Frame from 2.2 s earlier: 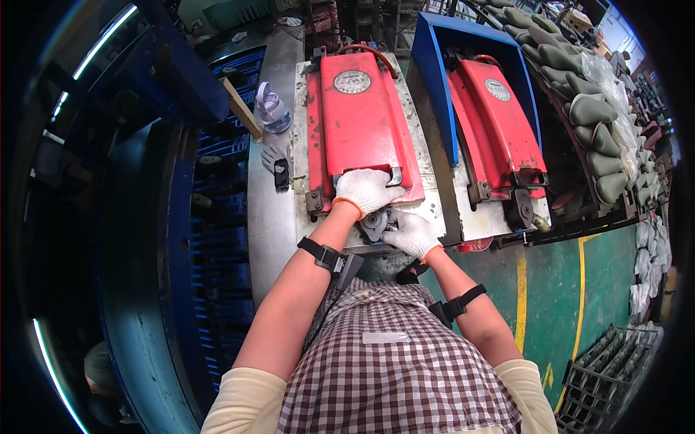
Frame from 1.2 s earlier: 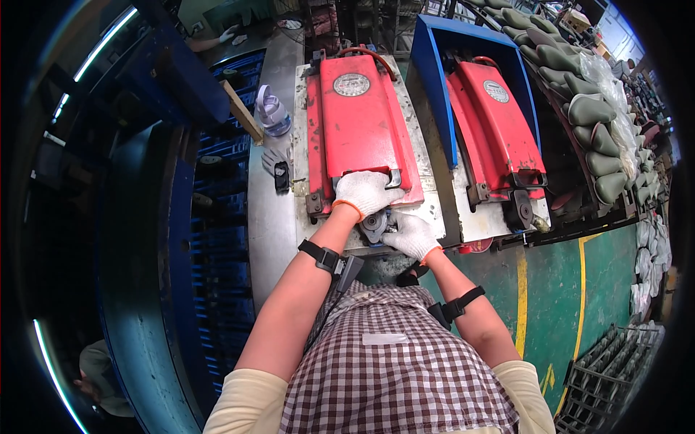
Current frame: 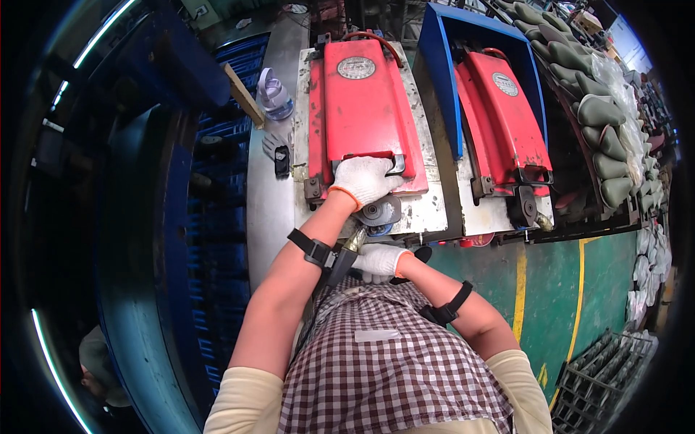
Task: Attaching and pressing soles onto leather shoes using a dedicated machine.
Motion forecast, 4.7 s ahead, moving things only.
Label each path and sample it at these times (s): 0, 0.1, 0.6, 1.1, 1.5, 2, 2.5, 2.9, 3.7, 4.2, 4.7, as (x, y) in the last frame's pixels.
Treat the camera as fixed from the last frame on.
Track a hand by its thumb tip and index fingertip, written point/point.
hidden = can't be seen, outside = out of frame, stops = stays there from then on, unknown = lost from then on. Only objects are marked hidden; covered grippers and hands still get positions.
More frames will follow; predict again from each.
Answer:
red press lid with oval badge: (363, 111) (361, 107) (390, 47) (360, 47) stops
black leather shoe on green last: hidden hidden hidden (373, 163) (342, 208) (318, 232) (299, 227) (253, 214) (197, 208) (203, 199) (203, 199)
left hand: (400, 182)/(383, 177) (400, 177)/(383, 171) (387, 77)/(373, 27) (327, 118)/(316, 84) (294, 189)/(323, 186) (275, 216)/(295, 208) (302, 243)/(282, 206) (255, 232)/(267, 218) (210, 223)/(206, 234) (212, 322)/(202, 343) (209, 332)/(214, 325)
right hand: (343, 261)/(359, 272) (349, 261)/(364, 268) (345, 148)/(367, 121) (408, 164)/(400, 147) (405, 215)/(378, 201) (373, 216)/(350, 218) (362, 226)/(341, 231) (316, 228)/(309, 208) (363, 212)/(358, 199) stops

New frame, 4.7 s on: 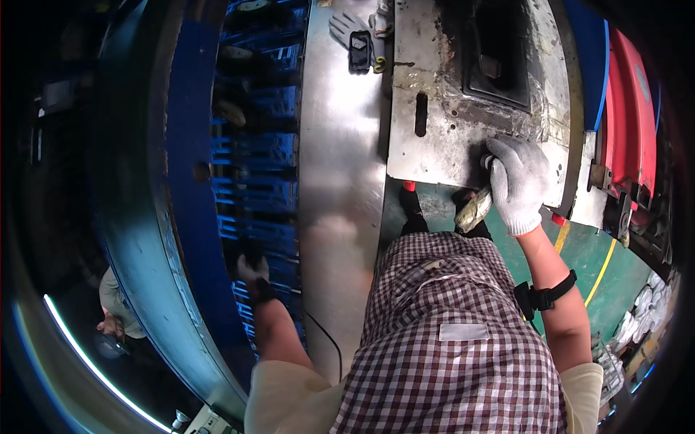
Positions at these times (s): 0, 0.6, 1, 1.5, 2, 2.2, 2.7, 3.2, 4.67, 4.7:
red press lid with oval badge: hidden hidden hidden hidden (534, 20) (521, 7) (495, 23) (496, 25) (505, 25) (505, 25)
silver cam latch with brass lever: (484, 197) (484, 197) (484, 197) (484, 197) (484, 197) (484, 197) (491, 188) (511, 193) hidden hidden
black leather shoe on green last: (249, 247) (385, 135) (514, 40) (493, 17) hidden hidden hidden hidden hidden hidden
left hand: (239, 254)/(245, 245) (375, 205)/(380, 162) (439, 40)/outside unknown
right hand: (496, 160)/(495, 145) (417, 215)/(421, 141) (503, 38)/(521, 13) (470, 47)/(485, 19) (543, 138)/(543, 130) (508, 210)/(501, 204) (463, 209)/(434, 194) (487, 214)/(469, 213) unknown

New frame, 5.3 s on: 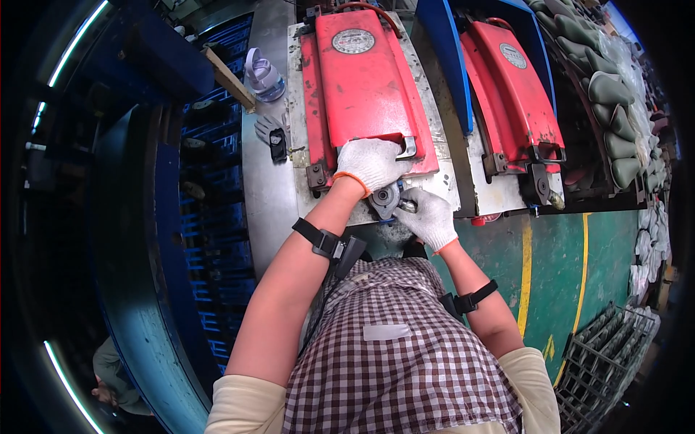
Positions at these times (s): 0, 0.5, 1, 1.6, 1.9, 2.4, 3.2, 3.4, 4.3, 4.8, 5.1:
red press lid with white badge: (516, 95) (516, 95) (516, 95) (516, 95) (516, 95) (516, 95) (516, 95) (516, 95) (578, 69) (545, 45) (545, 45)
silver cam latch with brass lever: hidden (398, 202) (399, 203) (401, 204) (404, 204) (433, 204) (496, 180) stops
black laced shoe on numbered green last: hidden hidden hidden hidden hidden hidden hidden hidden hidden (511, 143) (468, 170)
left hand: (407, 167)/(389, 160) (407, 167)/(390, 160) (407, 167)/(390, 161) (408, 167)/(389, 162) (407, 166)/(388, 161) (408, 166)/(382, 163) (534, 181)/(550, 161) (531, 182)/(547, 165) (602, 61)/(605, 49) (477, 76)/(453, 51) (407, 114)/(400, 110)

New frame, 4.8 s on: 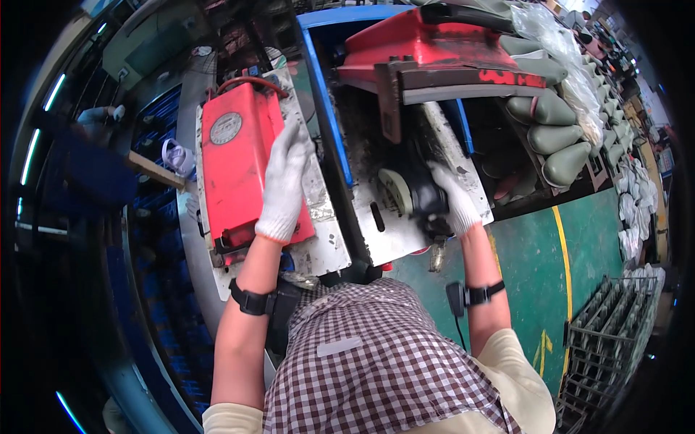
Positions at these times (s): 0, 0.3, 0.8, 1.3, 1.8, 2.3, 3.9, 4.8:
black laced shoe on numbered green last: (410, 179) (350, 225) (296, 257) (298, 253) (276, 258) (236, 270) (163, 288) (163, 288)
left hand: (304, 145)/(292, 119) (266, 194)/(275, 184) (217, 238)/(226, 221) (214, 245)/(223, 227) (201, 251)/(205, 241) (181, 282)/(200, 258) (182, 328)/(176, 344) (207, 376)/(207, 365)
right hand: (435, 172)/(427, 166) (404, 230)/(378, 222) (343, 262)/(324, 256) (319, 287)/(309, 269) (300, 260)/(267, 283) (255, 257)/(239, 277) (300, 261)/(290, 250) (295, 262)/(285, 250)

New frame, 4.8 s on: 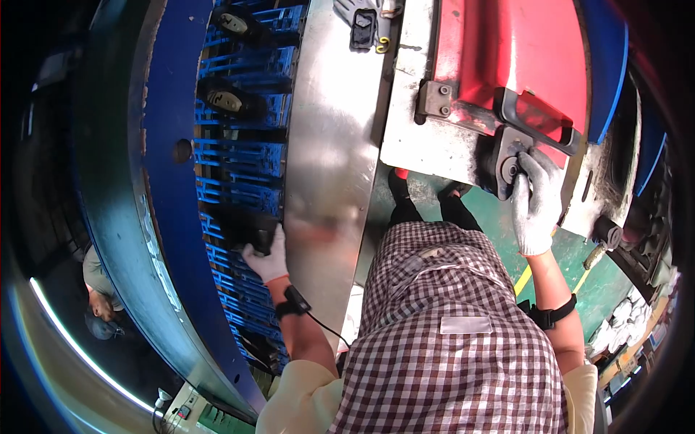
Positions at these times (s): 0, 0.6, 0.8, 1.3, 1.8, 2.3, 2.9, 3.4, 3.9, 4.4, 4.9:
red press lid with white badge: hidden hidden hidden hidden hidden hidden (649, 145) (637, 138) (643, 144) stops
dark cam latch with brass lever: (602, 245) (602, 245) (602, 245) (602, 245) (602, 245) (602, 245) (594, 238) (596, 240) (620, 249) stops
black leather shoe with red-marked sole: (245, 228) (512, 127) (604, 175) (628, 151) (620, 146) (621, 156) hidden hidden hidden hidden hidden
left hand: (246, 243)/(249, 224) (488, 263)/(482, 185) (565, 230)/(559, 130) unknown
right hand: (523, 177)/(525, 157) (540, 273)/(556, 167) (616, 245)/(606, 178) (626, 149)/(635, 142) (613, 150)/(626, 138) (616, 156)/(634, 149) (580, 244)/(564, 231) (600, 259)/(593, 252) (627, 249)/(630, 236) (577, 346)/(582, 332) (590, 356)/(600, 341)

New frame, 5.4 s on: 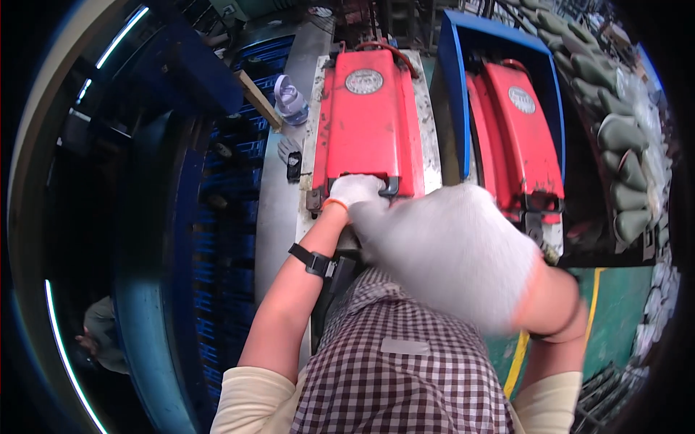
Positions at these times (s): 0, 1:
left hand: (385, 198)/(377, 198) (398, 207)/(382, 199)
right hand: (379, 250)/(375, 221) (385, 250)/(392, 236)

